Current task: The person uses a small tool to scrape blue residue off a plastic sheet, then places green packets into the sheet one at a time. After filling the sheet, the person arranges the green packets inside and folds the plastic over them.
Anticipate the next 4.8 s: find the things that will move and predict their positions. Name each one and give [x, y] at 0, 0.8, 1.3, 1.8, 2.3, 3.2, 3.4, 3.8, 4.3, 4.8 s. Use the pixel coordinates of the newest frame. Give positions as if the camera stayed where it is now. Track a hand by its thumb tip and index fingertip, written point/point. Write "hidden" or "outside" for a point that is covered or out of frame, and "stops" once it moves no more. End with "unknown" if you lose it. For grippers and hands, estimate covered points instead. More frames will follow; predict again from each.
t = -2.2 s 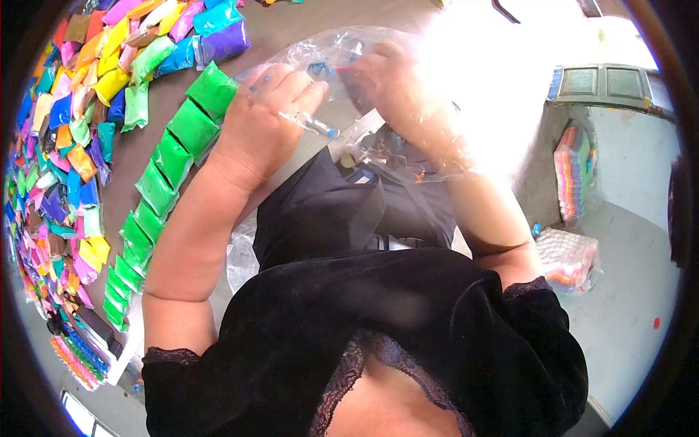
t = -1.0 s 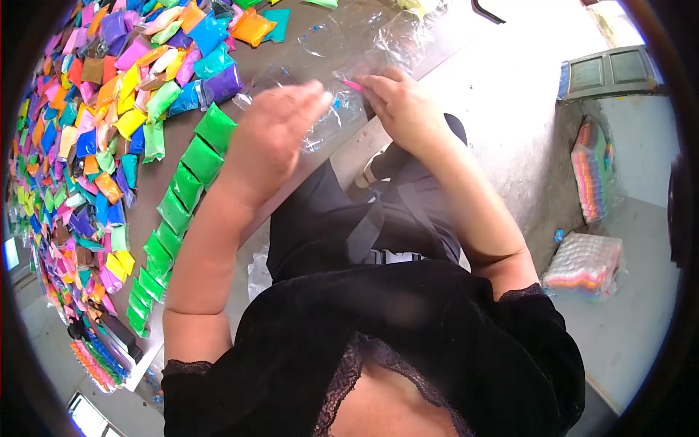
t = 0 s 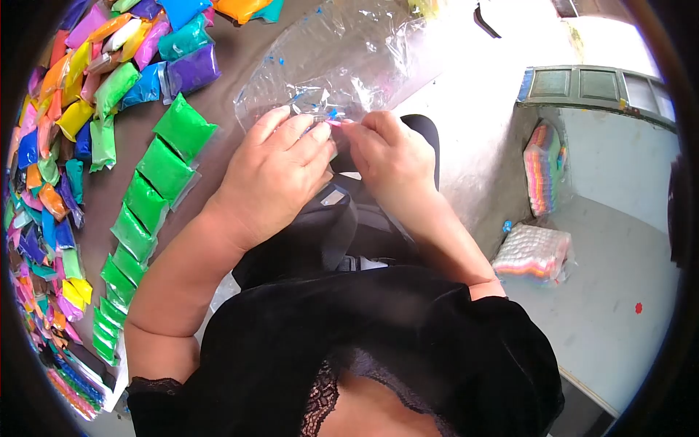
clear plastic bag with blue residue: [325, 68] [325, 72] [323, 71] [326, 73] [327, 69] [325, 68] [326, 67] [326, 68] [334, 64] [377, 56]
small pink scraper tool: [336, 123] [334, 119] [333, 111] [334, 125] [343, 113] [333, 124] [332, 115] [333, 118] [476, 99] [456, 104]
left hand: [318, 176]/[329, 145] [319, 175]/[331, 142] [318, 176]/[332, 147] [316, 178]/[332, 148] [317, 177]/[333, 147] [317, 177]/[333, 148] [318, 176]/[334, 150] [317, 178]/[335, 151] [324, 175]/[336, 139] [369, 161]/[394, 127]
right hand: [353, 141]/[348, 128] [356, 155]/[343, 126] [349, 139]/[340, 118] [351, 147]/[349, 129] [360, 137]/[358, 119] [349, 148]/[346, 131] [346, 142]/[345, 126] [347, 144]/[345, 128] [483, 109]/[476, 100] [460, 114]/[452, 108]

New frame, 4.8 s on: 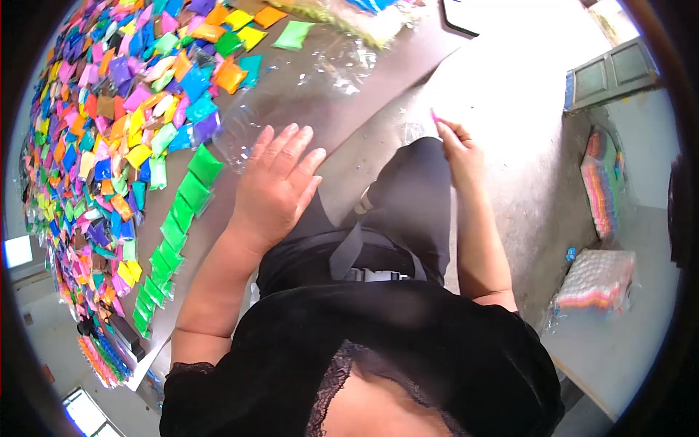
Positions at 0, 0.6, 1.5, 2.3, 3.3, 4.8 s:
clear plastic bag with blue residue: [295, 98] [292, 111] [312, 118] [297, 140] [284, 108] [275, 117]
small pink scraper tool: [435, 117] [427, 140] [368, 143] [348, 163] [318, 138] [322, 127]
left hand: [314, 179]/[319, 148] [384, 138]/[385, 127] [306, 154]/[278, 110] [304, 166]/[313, 124] [290, 154]/[293, 131] [300, 193]/[297, 153]
right hand: [440, 126]/[434, 122] [431, 147]/[427, 139] [376, 149]/[372, 140] [356, 169]/[354, 167] [335, 148]/[329, 141] [333, 142]/[333, 135]

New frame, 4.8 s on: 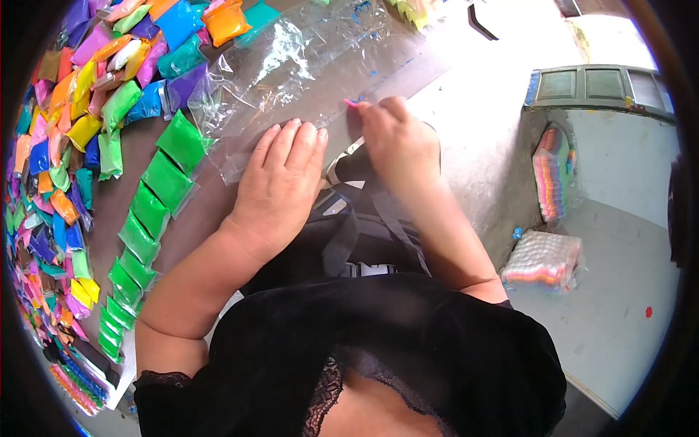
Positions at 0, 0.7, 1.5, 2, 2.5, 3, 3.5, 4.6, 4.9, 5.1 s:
small pink scraper tool: [352, 104] [342, 109] [337, 108] [397, 66] [346, 103] [346, 101] [327, 126] [340, 112] [382, 87] [321, 133]
right hand: [364, 123]/[364, 115] [357, 133]/[357, 126] [357, 129]/[353, 121] [399, 84]/[404, 82] [363, 123]/[360, 114] [362, 125]/[363, 120] [348, 146]/[346, 136] [355, 131]/[355, 123] [393, 106]/[393, 96] [340, 159]/[335, 139]

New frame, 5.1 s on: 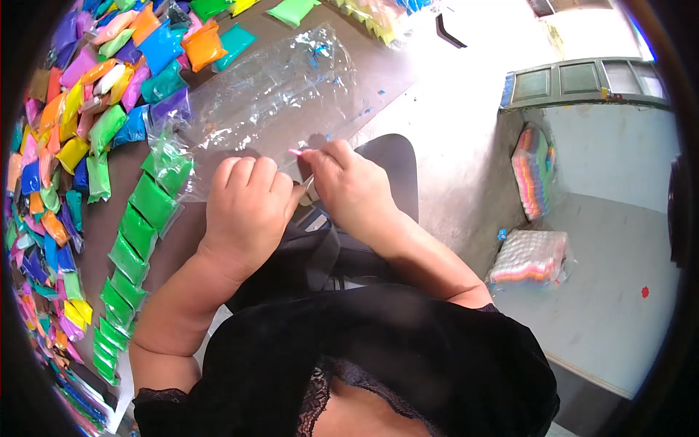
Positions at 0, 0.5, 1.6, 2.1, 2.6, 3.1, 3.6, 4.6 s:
clear plastic bag with blue residue: [262, 109] [271, 112] [353, 120] [317, 88] [309, 105] [315, 143] [320, 168] [418, 168]
small pink scraper tool: [296, 152] [397, 109] [429, 122] [419, 139] [384, 168] [375, 171] [372, 174] [450, 160]
left hand: [281, 208]/[281, 179] [291, 200]/[302, 154] [306, 71]/[314, 48] [281, 42]/[265, 15] [281, 49]/[293, 41] [273, 51]/[271, 30] [250, 40]/[249, 30] [381, 82]/[357, 82]
right hand: [314, 175]/[309, 156] [405, 119]/[403, 113] [414, 133]/[403, 128] [403, 150]/[392, 142] [375, 188]/[354, 146] [357, 188]/[354, 171] [358, 189]/[354, 167] [443, 153]/[438, 151]

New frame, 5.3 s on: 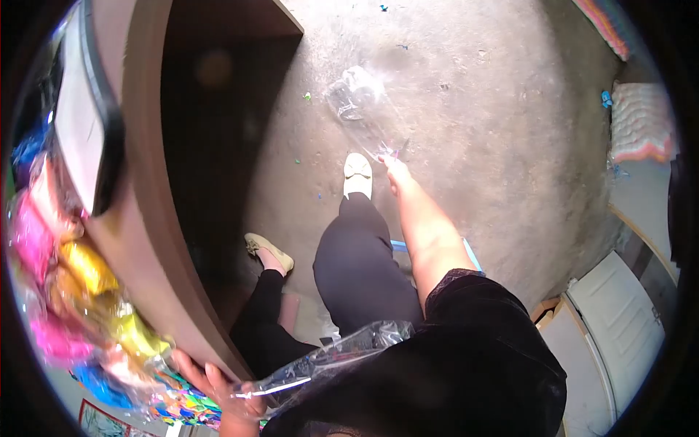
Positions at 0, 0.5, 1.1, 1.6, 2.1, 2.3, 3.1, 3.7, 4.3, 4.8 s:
clear plastic bag with blue residue: [322, 366] [313, 360] [296, 283] [315, 293] [332, 302] stops
small pink scraper tool: [391, 156] [388, 149] hidden hidden outside outside [231, 425] [155, 365] stops
clean clear plastic bag: [366, 109] [366, 101] [417, 187] [570, 408] [240, 427] [226, 408] [246, 416] [221, 395] [218, 379] [230, 385]
left hand: [249, 389]/[203, 362] [246, 392]/[208, 364] [262, 396]/[195, 385] [270, 431]/[249, 430] outside outside/[236, 431] outside/[259, 434] outside [238, 426]/[223, 422] [249, 428]/[241, 427]
right hand: [383, 157]/[379, 160] [385, 139]/[382, 146] [444, 208]/[440, 211] [531, 394]/[550, 380] outside outside outside [266, 436]/[262, 435] [269, 423]/[260, 422] [278, 423]/[264, 424]

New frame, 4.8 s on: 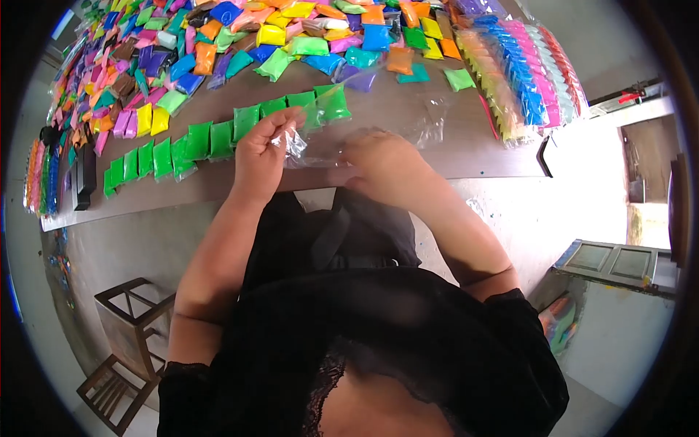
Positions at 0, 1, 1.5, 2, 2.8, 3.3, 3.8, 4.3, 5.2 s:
clean clear plastic bag: [366, 126] [359, 133] [353, 159] [367, 144] [367, 146] [358, 126] [340, 99] [345, 100] [355, 112]
green packet: [332, 104] [332, 104] [328, 104] [319, 79] [299, 88] [387, 121] [345, 108] [321, 129] [311, 139]
green packet: [303, 110] [303, 110] [303, 110] [303, 110] [302, 92] [385, 130] [340, 117] [307, 132] [301, 142]
left hand: [294, 128]/[299, 114] [301, 157]/[308, 143] [314, 165]/[320, 151] [317, 168]/[323, 152] [318, 167]/[324, 150] [306, 137]/[315, 121] [296, 133]/[303, 119] [283, 126]/[299, 105] [281, 127]/[299, 101]
right hand: [352, 184]/[339, 161] [333, 199]/[321, 175] [339, 122]/[318, 96] [326, 87]/[314, 70] [306, 99]/[290, 75] [399, 141]/[379, 115] [348, 123]/[345, 92] [313, 149]/[316, 117] [310, 165]/[305, 133]

